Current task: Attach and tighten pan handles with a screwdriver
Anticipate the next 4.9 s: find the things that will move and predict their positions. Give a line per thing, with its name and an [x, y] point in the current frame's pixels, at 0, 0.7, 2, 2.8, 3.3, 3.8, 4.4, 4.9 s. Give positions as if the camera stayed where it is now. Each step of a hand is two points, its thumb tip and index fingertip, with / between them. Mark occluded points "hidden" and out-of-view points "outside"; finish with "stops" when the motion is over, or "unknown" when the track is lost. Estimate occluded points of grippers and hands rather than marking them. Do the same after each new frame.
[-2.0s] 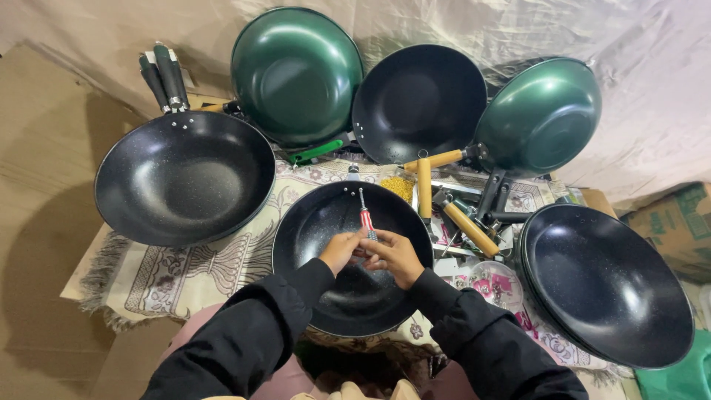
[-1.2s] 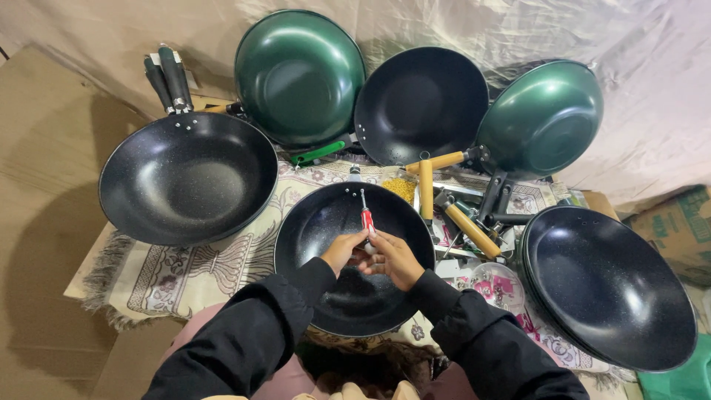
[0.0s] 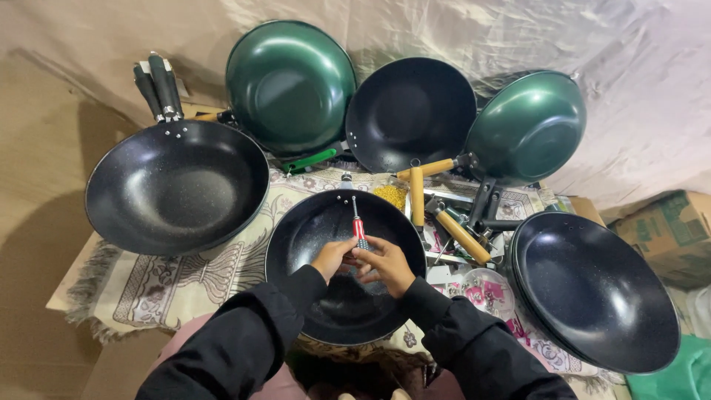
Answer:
right hand: [353, 251]/[363, 240] [352, 248]/[361, 237] [355, 248]/[361, 240] [358, 242]/[361, 235] [362, 238]/[357, 230] [355, 248]/[370, 227] stops

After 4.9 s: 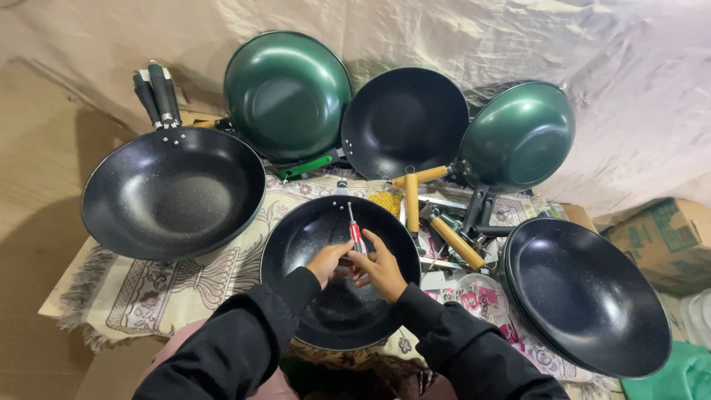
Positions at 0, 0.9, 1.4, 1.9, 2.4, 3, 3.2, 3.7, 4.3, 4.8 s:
red-and-white striped screwdriver: [355, 231] [353, 230] [355, 236] [352, 243] [352, 244] [345, 248] stops
left hand: [358, 240]/[360, 252] [356, 237]/[357, 252] [358, 245]/[361, 255] [357, 253]/[355, 247] [358, 260]/[356, 256] [358, 263]/[349, 260] [360, 266]/[353, 260] [358, 272]/[349, 266] [356, 267]/[346, 264] [351, 264]/[348, 264]
right hand: [349, 253]/[363, 232] [349, 252]/[360, 235] [353, 257]/[359, 243] [355, 263]/[355, 252] [354, 267]/[351, 256] [349, 273]/[350, 261] [347, 274]/[349, 260] [345, 281]/[347, 268] stops

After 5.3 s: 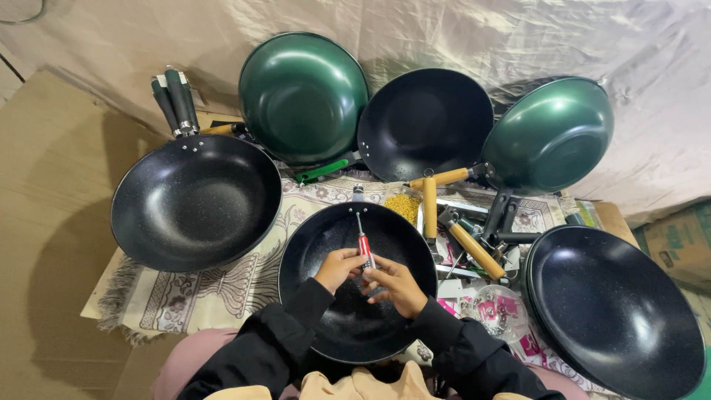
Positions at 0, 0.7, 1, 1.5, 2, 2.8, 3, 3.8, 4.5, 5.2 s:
red-and-white striped screwdriver: [364, 244] [358, 242] [358, 242] [358, 241] [356, 238] [356, 238] [358, 237] [356, 236] [359, 235] [422, 222]
left hand: [370, 256]/[365, 251] [372, 258]/[361, 251] [370, 258]/[360, 251] [370, 255]/[359, 248] [362, 247]/[361, 249] [356, 240]/[356, 243] [355, 242]/[357, 243] [356, 239]/[359, 241] [357, 237]/[360, 238] [430, 236]/[421, 227]
right hand: [365, 270]/[367, 255] [361, 270]/[361, 254] [360, 269]/[360, 253] [358, 268]/[363, 254] [353, 266]/[355, 253] [352, 260]/[354, 252] [356, 258]/[354, 250] [351, 260]/[358, 247] [353, 254]/[359, 244] [417, 263]/[430, 238]

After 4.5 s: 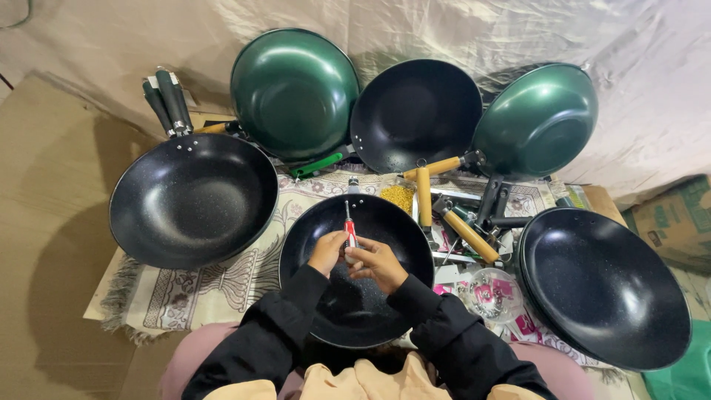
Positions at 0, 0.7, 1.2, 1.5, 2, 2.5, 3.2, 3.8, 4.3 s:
red-and-white striped screwdriver: [350, 230] [412, 214] [434, 219] [432, 217] [430, 221] [425, 214] stops
black speckled wok with metal handle bracket: [355, 272] [355, 272] [355, 272] [355, 272] [355, 272] [318, 270] [300, 273] [303, 262] [301, 263]
left hand: [349, 233]/[352, 234] [421, 228]/[412, 219] [443, 235]/[434, 204] [440, 240]/[437, 210] [432, 259]/[443, 249] [411, 258]/[418, 259] [384, 223]/[378, 206] [405, 243]/[399, 233] [401, 243]/[397, 235]
right hand: [345, 249]/[350, 239] [408, 255]/[420, 230] [429, 251]/[439, 231] [425, 255]/[437, 233] [430, 244]/[437, 226] [399, 245]/[401, 238] [378, 282]/[387, 282] [409, 240]/[408, 243] [404, 237]/[403, 242]

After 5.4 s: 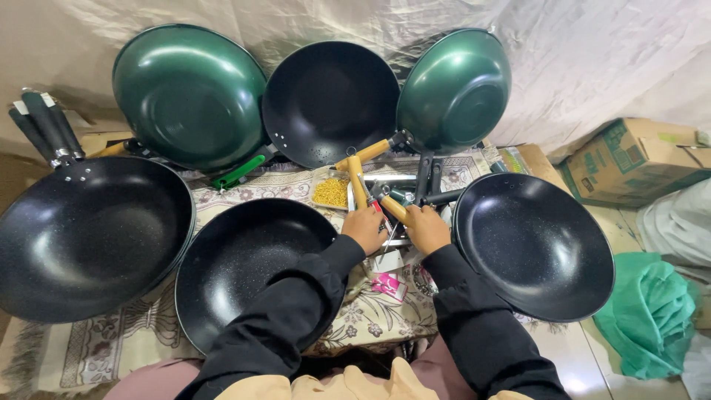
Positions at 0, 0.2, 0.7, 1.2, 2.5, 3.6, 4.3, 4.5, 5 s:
black pan handle: hidden hidden hidden hidden [388, 211] [374, 222] [401, 215] [400, 215] [393, 218]
wooden pan handle with black collar: [403, 216] [403, 217] [404, 214] [402, 204] [401, 208] [385, 204] stops
left hand: [386, 231]/[381, 224] [389, 232]/[385, 223] [389, 224]/[383, 214] [386, 222]/[385, 212] [390, 198]/[390, 187] [351, 245]/[354, 234] [353, 246]/[353, 229] [365, 248]/[364, 222] [359, 246]/[355, 233]
right hand: [407, 231]/[408, 209] [407, 228]/[408, 211] [407, 227]/[409, 210] [409, 219]/[414, 201] [396, 224]/[408, 205] [371, 228]/[369, 221] [383, 218]/[394, 214] [382, 219]/[394, 214] [378, 221]/[392, 214]

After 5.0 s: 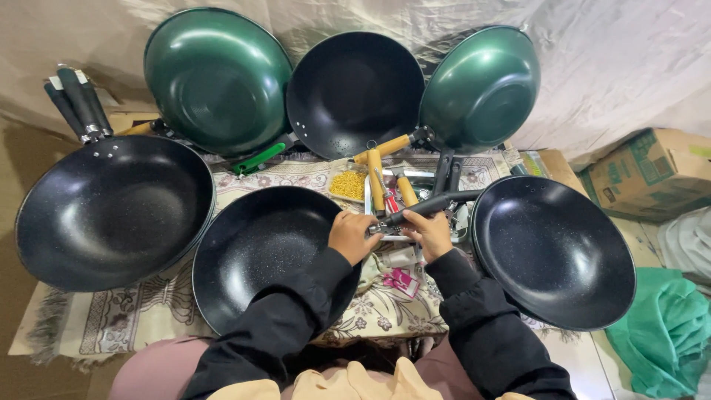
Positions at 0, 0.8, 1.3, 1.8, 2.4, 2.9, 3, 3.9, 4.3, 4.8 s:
black pan handle: [417, 211] [411, 213] [412, 213] [412, 214] [412, 214] [406, 216] [406, 216] [402, 220] [405, 225] [406, 230]
left hand: [380, 236]/[376, 223] [378, 234]/[375, 223] [379, 235]/[374, 223] [379, 236]/[374, 224] [379, 235]/[374, 224] [378, 235]/[374, 217] [379, 236]/[374, 217] [382, 236]/[375, 221] [390, 237]/[383, 223] [402, 217]/[399, 207]
right hand: [401, 213]/[415, 207] [401, 215]/[441, 195] [400, 216]/[440, 196] [399, 215]/[440, 198] [398, 215]/[440, 198] [397, 216]/[434, 201] [400, 214]/[433, 202] [422, 202]/[422, 211] [427, 209]/[430, 217] [442, 200]/[439, 199]

